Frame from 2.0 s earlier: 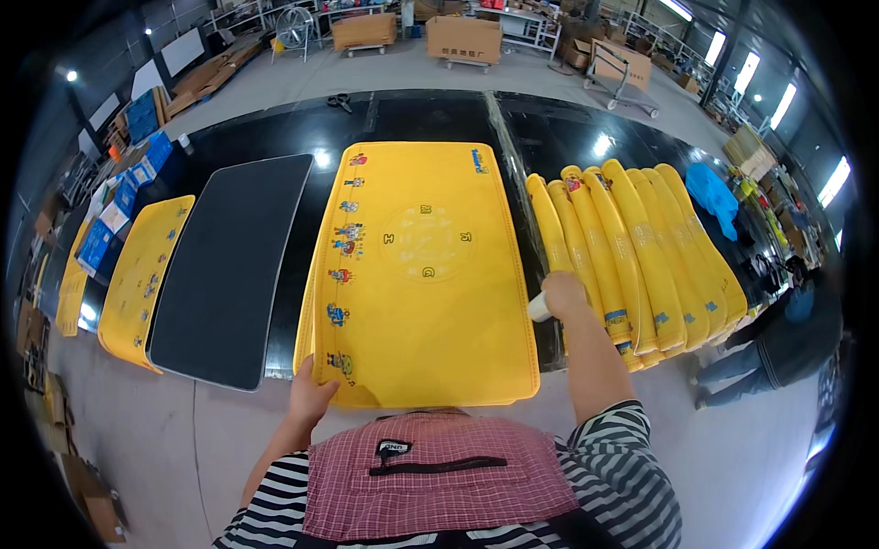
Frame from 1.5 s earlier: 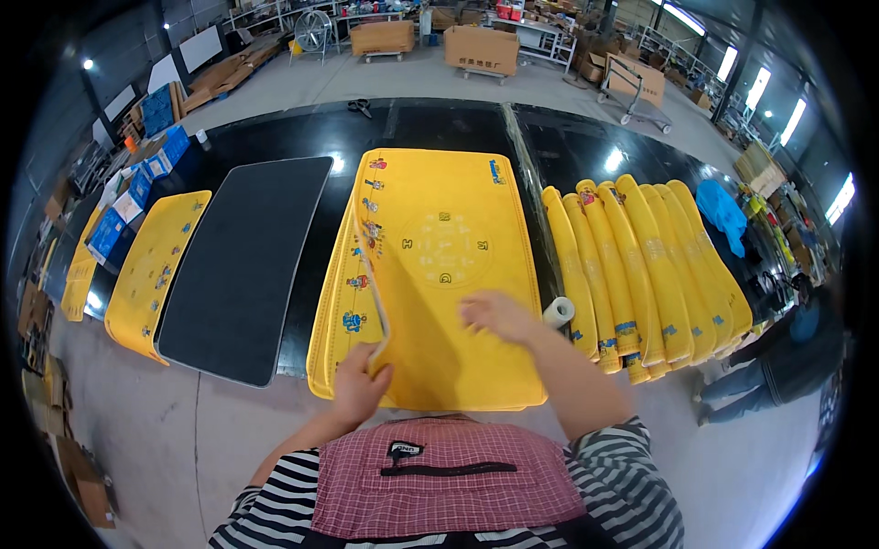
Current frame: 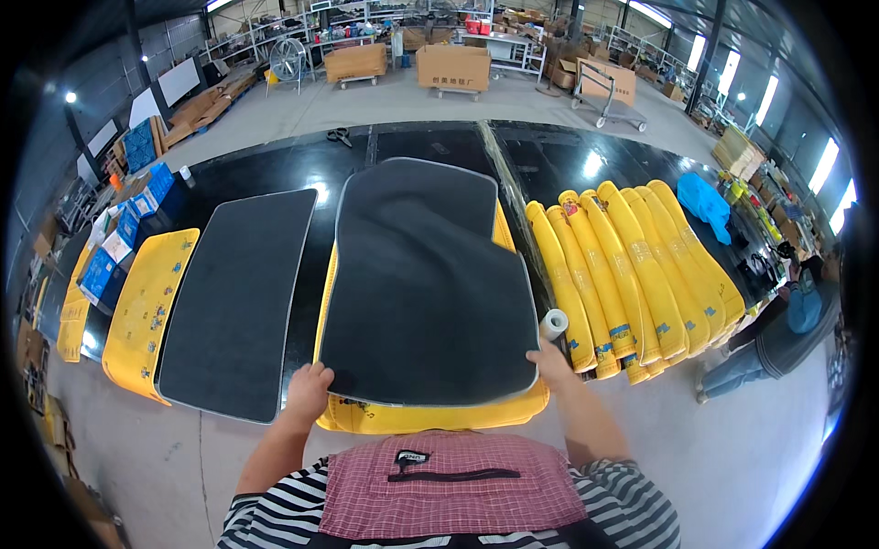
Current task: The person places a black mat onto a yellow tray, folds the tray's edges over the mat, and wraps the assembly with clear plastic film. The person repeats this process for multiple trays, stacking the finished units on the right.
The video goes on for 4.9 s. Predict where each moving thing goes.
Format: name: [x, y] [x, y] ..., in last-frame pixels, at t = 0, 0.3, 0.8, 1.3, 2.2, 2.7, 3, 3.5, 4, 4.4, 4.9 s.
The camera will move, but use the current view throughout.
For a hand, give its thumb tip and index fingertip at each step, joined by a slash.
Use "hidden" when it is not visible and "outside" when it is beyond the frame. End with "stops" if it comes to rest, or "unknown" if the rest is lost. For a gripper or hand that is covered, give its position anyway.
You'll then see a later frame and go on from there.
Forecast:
left hand: [324, 384]/[326, 383] [328, 411]/[331, 409] [338, 404]/[324, 401] [348, 337]/[341, 334] [411, 404]/[414, 391] [408, 400]/[413, 397] [409, 387]/[406, 387] [382, 397]/[393, 387] [386, 388]/[374, 389] [384, 390]/[363, 394] [368, 390]/[355, 387]
right hand: [526, 354]/[521, 333] [532, 366]/[538, 346] [545, 376]/[534, 375] [475, 362]/[473, 333] [474, 398]/[467, 384] [473, 393]/[471, 391] [474, 385]/[481, 379] [505, 392]/[486, 381] [503, 377]/[506, 376] [510, 383]/[510, 379] [522, 377]/[514, 374]

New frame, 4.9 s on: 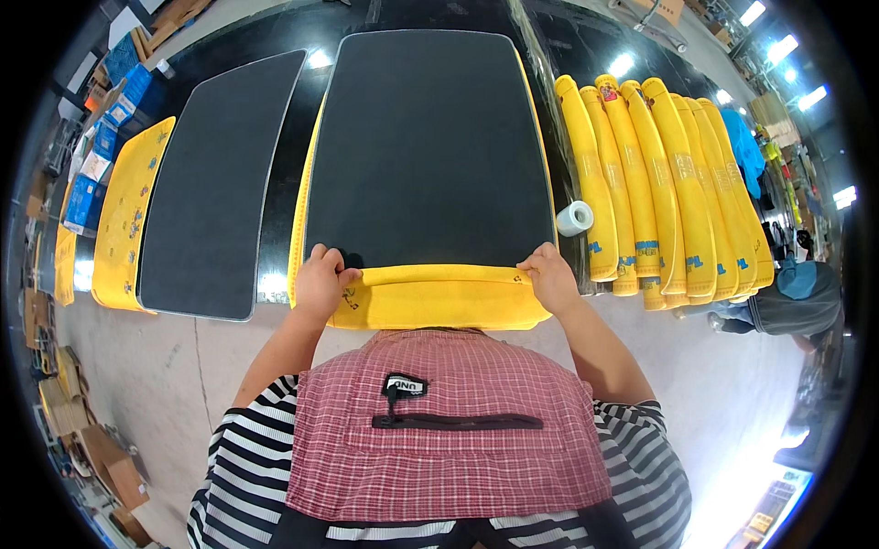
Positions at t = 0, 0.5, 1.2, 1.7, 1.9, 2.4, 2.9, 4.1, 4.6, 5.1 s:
yellow printed mat with black backing: [430, 154] [430, 154] [422, 147] [428, 116] [431, 115] [429, 106] [423, 177] [440, 175] [438, 175] [419, 178]
left hand: [354, 274]/[339, 272] [348, 286]/[343, 278] [372, 292]/[367, 258] [395, 184]/[378, 155] [391, 188]/[375, 163] [394, 195]/[395, 169] [390, 295]/[389, 268] [391, 280]/[397, 252] [305, 256]/[299, 242] [316, 284]/[301, 271]
right hand: [531, 274]/[522, 268] [532, 282]/[530, 273] [502, 299]/[512, 256] [502, 182]/[510, 161] [493, 216]/[497, 191] [478, 195]/[484, 160] [491, 300]/[487, 276] [478, 269]/[485, 254] [519, 273]/[524, 262] [535, 291]/[541, 276]

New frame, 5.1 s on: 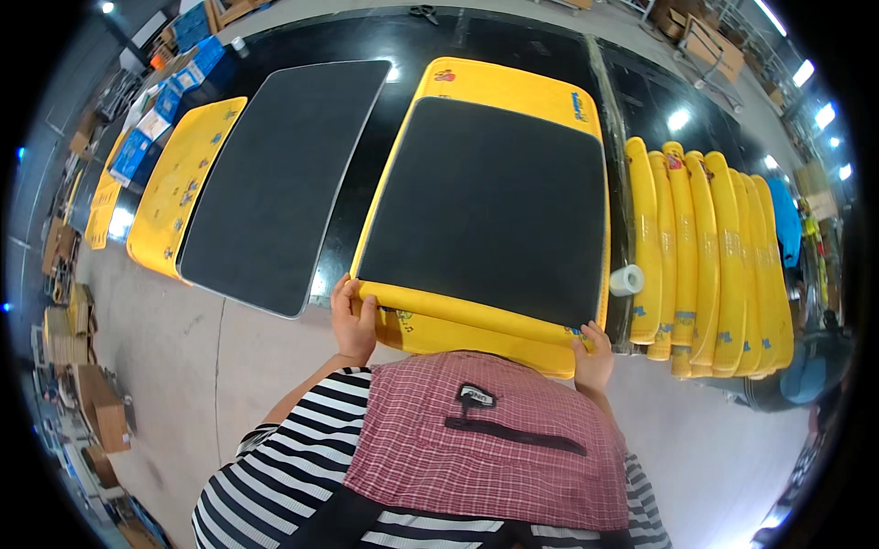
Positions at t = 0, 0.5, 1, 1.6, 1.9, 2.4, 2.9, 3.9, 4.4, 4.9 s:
yellow printed mat with black backing: [490, 217] [491, 218] [503, 212] [498, 181] [495, 167] [502, 162] [490, 280] [491, 286] stops
left hand: [370, 298]/[357, 282] [369, 302]/[356, 287] [464, 306]/[466, 269] [494, 240]/[492, 204] [509, 191]/[501, 178] [486, 203]/[485, 176] [465, 332]/[473, 297] [479, 315]/[478, 281] [396, 283]/[384, 275] [393, 294]/[377, 280]
right hand: [576, 343]/[584, 330] [574, 343]/[582, 332] [575, 304]/[582, 283] [519, 212]/[525, 193] [504, 221]/[515, 189] [515, 212]/[518, 177] [498, 342]/[501, 301] [539, 326]/[541, 287] [585, 346]/[596, 318] [588, 334]/[595, 313]

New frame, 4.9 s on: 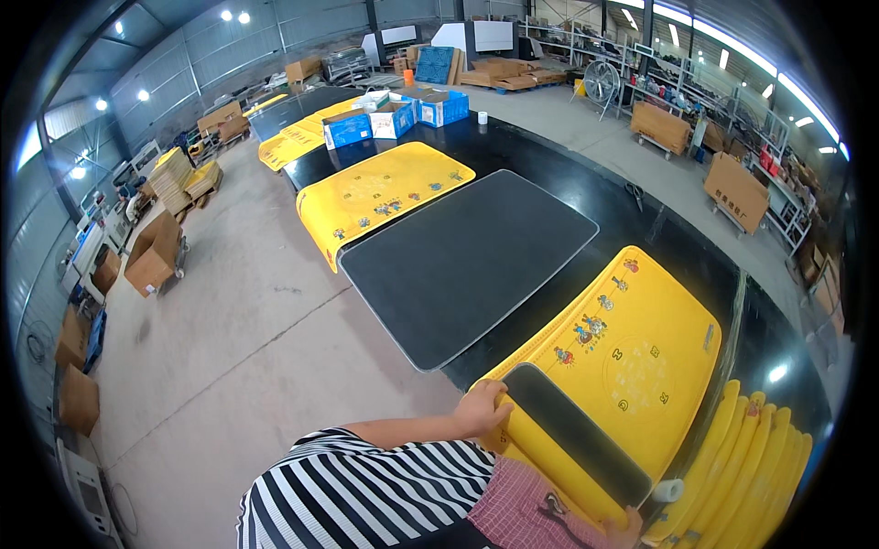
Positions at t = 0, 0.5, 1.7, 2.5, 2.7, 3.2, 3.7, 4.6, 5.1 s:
yellow printed mat with black backing: [569, 445] [570, 445] [561, 422] [570, 429] [572, 436] [583, 438] [581, 439] [571, 439] [569, 443]
roll of clear plastic film: [668, 491] [668, 491] hidden [615, 446] [614, 444] [618, 450] [612, 449] [571, 476] [571, 477]
left hand: [510, 406]/[503, 389] [538, 450]/[556, 428] [564, 462]/[591, 436] [566, 460]/[592, 434] [570, 463]/[598, 432] [605, 456]/[616, 453] [608, 451]/[614, 450] [571, 445]/[583, 434] [572, 457]/[580, 455]
right hand: [610, 521]/[626, 508] [614, 513]/[628, 500] [649, 471]/[655, 463] [599, 455]/[609, 441] [603, 439]/[607, 440] [608, 435]/[610, 432] [602, 434]/[599, 427] [567, 471]/[601, 440] [568, 471]/[608, 441]

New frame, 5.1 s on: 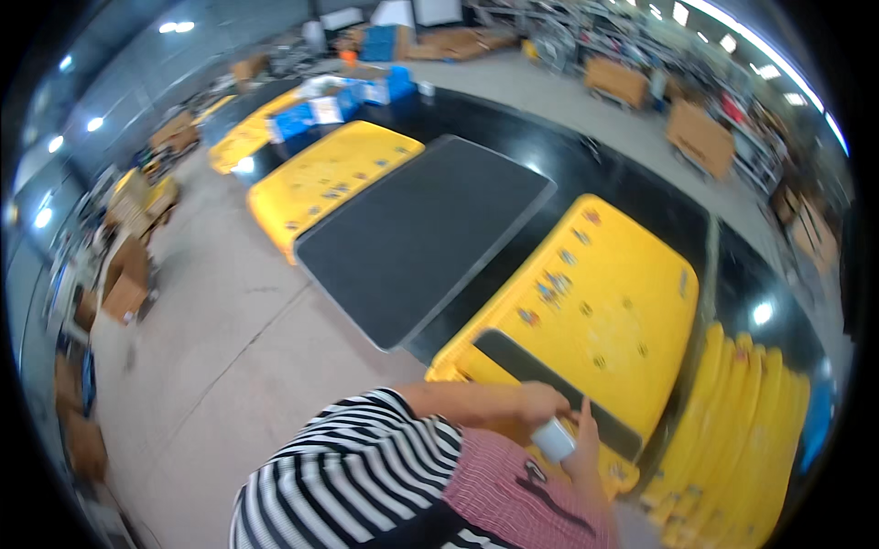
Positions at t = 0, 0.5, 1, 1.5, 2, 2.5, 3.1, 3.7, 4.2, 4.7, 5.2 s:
yellow printed mat with black backing: [547, 406] [548, 413] [549, 413] [556, 401] [559, 390] [565, 382] stops
roll of clear plastic film: [554, 441] [537, 451] [537, 452] [570, 400] [567, 410] [581, 394] [580, 394] [580, 392] [576, 387] [578, 386] [570, 386]
left hand: [551, 420]/[560, 416] [547, 415]/[553, 413] [548, 419]/[551, 418] [527, 413]/[552, 392] [530, 426]/[544, 406] unknown
right hand: [550, 435]/[587, 399] [541, 441]/[583, 405] [537, 445]/[582, 408] [569, 401]/[577, 381] [564, 407]/[567, 395] [577, 398]/[578, 386] [577, 396]/[578, 385] [577, 394]/[579, 384] [575, 391]/[577, 382] stops

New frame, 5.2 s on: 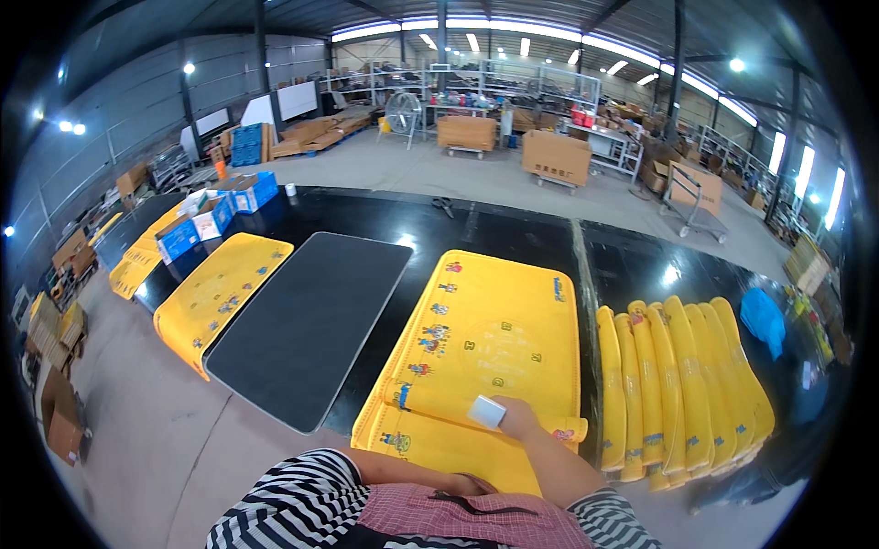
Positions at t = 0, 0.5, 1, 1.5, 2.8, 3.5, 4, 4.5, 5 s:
smartphone: hidden hidden [430, 429] [461, 442] [438, 412] [469, 480] hidden hidden hidden
left hand: [496, 499]/[500, 494] [479, 489]/[485, 482] [423, 402]/[436, 389] [441, 406]/[491, 425] [396, 379]/[457, 385] [455, 471]/[483, 486] [436, 498]/[442, 499] [465, 495]/[474, 496] [452, 424]/[460, 398]

